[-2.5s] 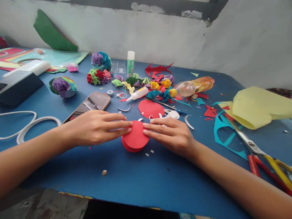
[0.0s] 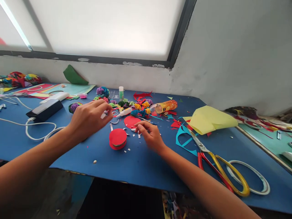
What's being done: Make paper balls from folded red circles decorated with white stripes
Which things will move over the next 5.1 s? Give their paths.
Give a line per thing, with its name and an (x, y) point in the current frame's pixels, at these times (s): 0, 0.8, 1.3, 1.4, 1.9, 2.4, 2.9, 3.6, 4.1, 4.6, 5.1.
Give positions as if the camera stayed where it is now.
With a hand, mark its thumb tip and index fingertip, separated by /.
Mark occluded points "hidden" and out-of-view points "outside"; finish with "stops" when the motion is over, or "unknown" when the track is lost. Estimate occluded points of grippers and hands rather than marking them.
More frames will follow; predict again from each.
red paper circle with white tape stripes: (105, 113) (130, 126) (127, 128) (126, 129) (126, 130) (126, 131) (126, 131) (127, 131) (131, 132) (130, 127) (132, 128)
left hand: (112, 113)/(110, 114) (127, 128)/(125, 127) (128, 134)/(130, 135) (128, 134)/(129, 137) (128, 135)/(127, 140) (127, 136)/(128, 141) (128, 136)/(128, 141) (128, 137)/(129, 140) (127, 135)/(127, 140) (124, 130)/(127, 134) (125, 129)/(125, 128)
right hand: (139, 125)/(134, 127) (133, 130)/(131, 129) (133, 133)/(132, 134) (133, 134)/(130, 135) (129, 138)/(127, 138) (130, 137)/(127, 139) (129, 140)/(127, 138) (133, 139)/(132, 142) (151, 116)/(151, 118) (138, 122)/(134, 128) (130, 138)/(129, 139)

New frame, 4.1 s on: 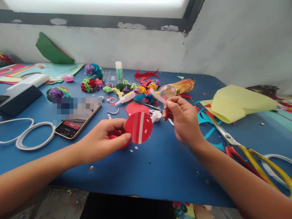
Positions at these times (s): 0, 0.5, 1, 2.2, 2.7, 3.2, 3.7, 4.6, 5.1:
red paper circle with white tape stripes: (139, 128) (137, 121) (139, 122) (143, 120) (145, 121) (145, 121) (140, 119) (133, 125) (131, 128)
left hand: (133, 134)/(133, 140) (128, 127)/(132, 132) (128, 124)/(127, 122) (131, 132)/(132, 132) (130, 132)/(131, 133) (131, 133)/(133, 134) (128, 130)/(129, 132) (116, 111)/(117, 111) (131, 133)/(131, 133)
right hand: (167, 102)/(167, 105) (150, 113)/(142, 121) (137, 138)/(135, 139) (135, 134)/(131, 132) (136, 134)/(132, 134) (136, 134)/(132, 133) (138, 132)/(136, 135) (144, 127)/(145, 135) (138, 135)/(134, 136)

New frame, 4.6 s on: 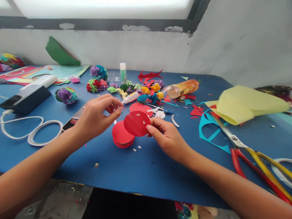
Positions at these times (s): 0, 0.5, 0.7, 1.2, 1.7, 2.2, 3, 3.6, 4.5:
red paper circle with white tape stripes: (137, 123) (135, 126) (136, 129) (137, 134) (138, 137) (139, 137) (136, 132) (137, 130) (129, 132)
left hand: (121, 110)/(121, 110) (135, 131)/(135, 131) (136, 133)/(137, 132) (136, 136)/(139, 136) (135, 134)/(138, 137) (136, 135)/(139, 139) (125, 115)/(126, 113) (120, 108)/(122, 103) (138, 135)/(135, 136)
right hand: (147, 126)/(148, 134) (142, 134)/(137, 135) (141, 135)/(139, 137) (143, 138)/(142, 143) (142, 140)/(140, 144) (143, 139)/(142, 144) (146, 131)/(146, 138) (146, 128)/(148, 135) (145, 134)/(139, 133)

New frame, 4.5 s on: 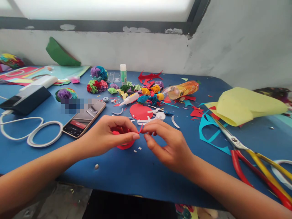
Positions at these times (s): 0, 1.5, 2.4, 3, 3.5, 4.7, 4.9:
red paper circle with white tape stripes: (130, 133) (130, 145) (137, 138) (135, 128) (134, 126) (134, 133) (135, 133)
left hand: (139, 136)/(136, 137) (140, 135)/(140, 138) (135, 124)/(135, 126) (131, 116)/(130, 119) (129, 114)/(130, 117) (135, 124)/(133, 128) (135, 125)/(134, 129)
right hand: (146, 135)/(140, 134) (144, 138)/(139, 140) (151, 119)/(150, 124) (146, 126)/(142, 128) (149, 119)/(151, 125) (145, 128)/(146, 130) (146, 127)/(148, 131)

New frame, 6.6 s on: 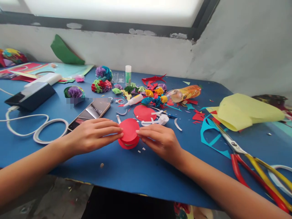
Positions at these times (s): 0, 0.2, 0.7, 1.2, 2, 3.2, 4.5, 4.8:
red paper circle with white tape stripes: (129, 130) (129, 130) (130, 132) (130, 133) hidden hidden hidden (113, 117)
layered stack of red paper circles: (128, 142) (128, 142) (128, 142) (128, 142) (136, 136) hidden hidden (112, 123)
plain red paper circle: (145, 113) (145, 113) (145, 113) (145, 113) (145, 113) (145, 113) (146, 113) (143, 103)
left hand: (111, 138)/(125, 139) (110, 139)/(125, 140) (111, 140)/(125, 140) (114, 141)/(123, 141) (151, 143)/(150, 124) (155, 139)/(153, 123) (147, 109)/(145, 105) (148, 101)/(146, 99)
right hand: (142, 136)/(135, 134) (142, 137)/(135, 135) (143, 140)/(137, 138) (143, 141)/(136, 139) (170, 112)/(159, 117) (163, 114)/(160, 109) (163, 116)/(156, 110) (162, 113)/(159, 109)

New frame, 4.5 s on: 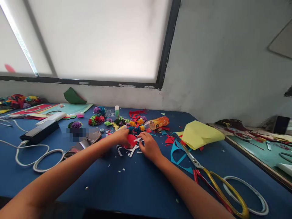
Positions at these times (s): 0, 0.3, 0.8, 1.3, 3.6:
plain red paper circle: hidden hidden (122, 155) (115, 185) (103, 180)
plain red paper circle: (131, 141) (127, 133) (124, 136) (118, 163) (130, 162)
left hand: (132, 138)/(131, 134) (130, 131)/(130, 130) (129, 145)/(126, 144) (119, 171)/(123, 165) outside/(134, 204)
right hand: (141, 142)/(137, 138) (139, 140)/(137, 137) (128, 148)/(128, 145) (120, 164)/(120, 159) (132, 165)/(133, 152)

